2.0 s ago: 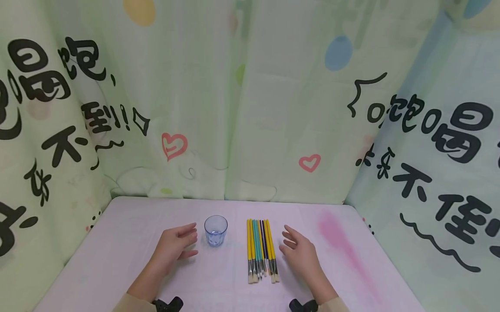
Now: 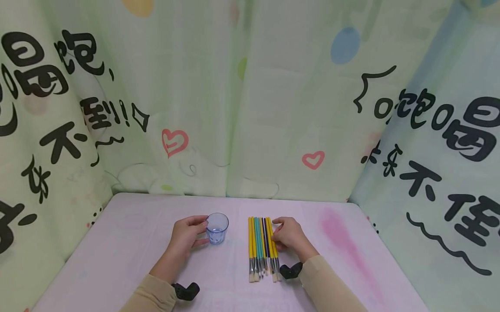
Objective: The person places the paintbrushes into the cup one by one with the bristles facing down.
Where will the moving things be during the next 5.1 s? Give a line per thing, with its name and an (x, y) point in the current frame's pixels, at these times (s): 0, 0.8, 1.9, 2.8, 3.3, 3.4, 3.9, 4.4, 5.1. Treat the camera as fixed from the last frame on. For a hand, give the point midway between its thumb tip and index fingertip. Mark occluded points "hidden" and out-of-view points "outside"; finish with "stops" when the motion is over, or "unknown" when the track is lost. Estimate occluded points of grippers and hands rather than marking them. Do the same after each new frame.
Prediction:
yellow flat paintbrush: (273, 249) (276, 247) (266, 234) (240, 215) (230, 202) (227, 202) (221, 201) (213, 208) (207, 211)
right hand: (278, 228) (278, 230) (270, 213) (250, 193) (240, 182) (238, 181) (230, 182) (220, 193) (219, 196)

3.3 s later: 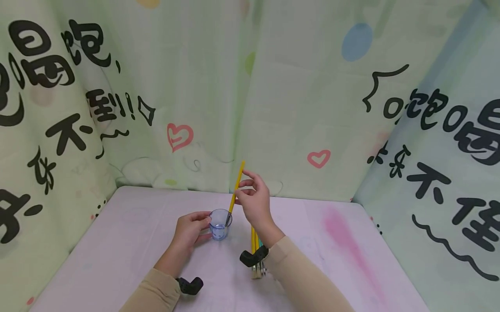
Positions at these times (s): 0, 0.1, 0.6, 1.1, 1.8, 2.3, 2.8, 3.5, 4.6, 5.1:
yellow flat paintbrush: (234, 198) (231, 198) (225, 197) (217, 204) (210, 206) stops
right hand: (245, 179) (243, 178) (234, 179) (224, 189) (223, 192) (233, 194) (252, 197) (274, 206) (286, 220) (281, 227)

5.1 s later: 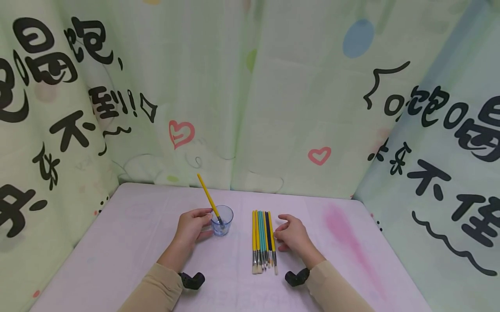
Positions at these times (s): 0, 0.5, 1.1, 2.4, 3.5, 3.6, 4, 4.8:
yellow narrow paintbrush: (273, 242) (273, 242) (273, 243) (275, 239) (264, 222) (264, 219) (259, 211) (246, 199)
right hand: (282, 224) (280, 225) (279, 228) (281, 221) (271, 203) (270, 200) (266, 193) (256, 182)

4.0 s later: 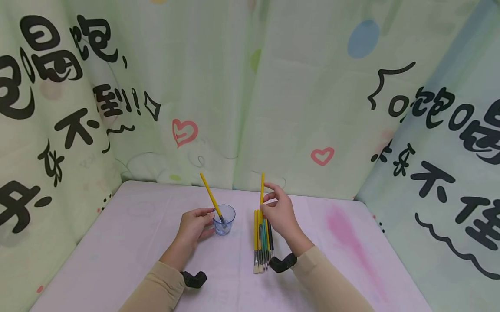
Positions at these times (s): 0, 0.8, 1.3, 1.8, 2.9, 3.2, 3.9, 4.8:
yellow narrow paintbrush: (261, 211) (249, 199) (242, 192) (235, 194) (224, 201) (222, 201) stops
right hand: (268, 192) (259, 181) (254, 176) (247, 177) (231, 188) (230, 189) (235, 193) (252, 198)

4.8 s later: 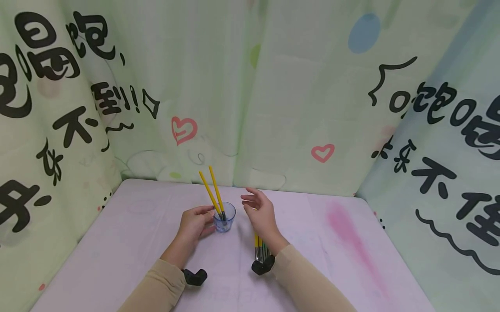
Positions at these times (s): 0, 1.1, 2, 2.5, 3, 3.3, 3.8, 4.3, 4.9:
right hand: (252, 195) (270, 205) (281, 217) (279, 221) (278, 223) (278, 224) stops

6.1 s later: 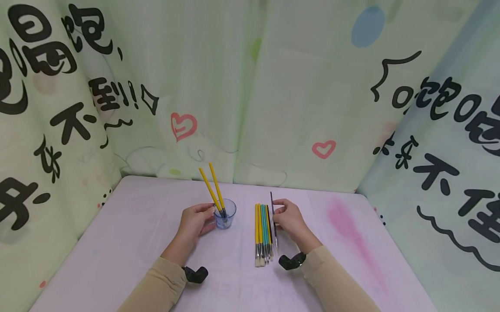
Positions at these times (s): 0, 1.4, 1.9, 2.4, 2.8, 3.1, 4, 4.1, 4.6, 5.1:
thin black paintbrush: (274, 221) (251, 195) (244, 187) (237, 184) (234, 190) (232, 192) (222, 197) stops
right hand: (279, 208) (258, 184) (253, 177) (247, 172) (242, 179) (239, 182) (234, 187) (235, 188) (241, 190) (253, 190)

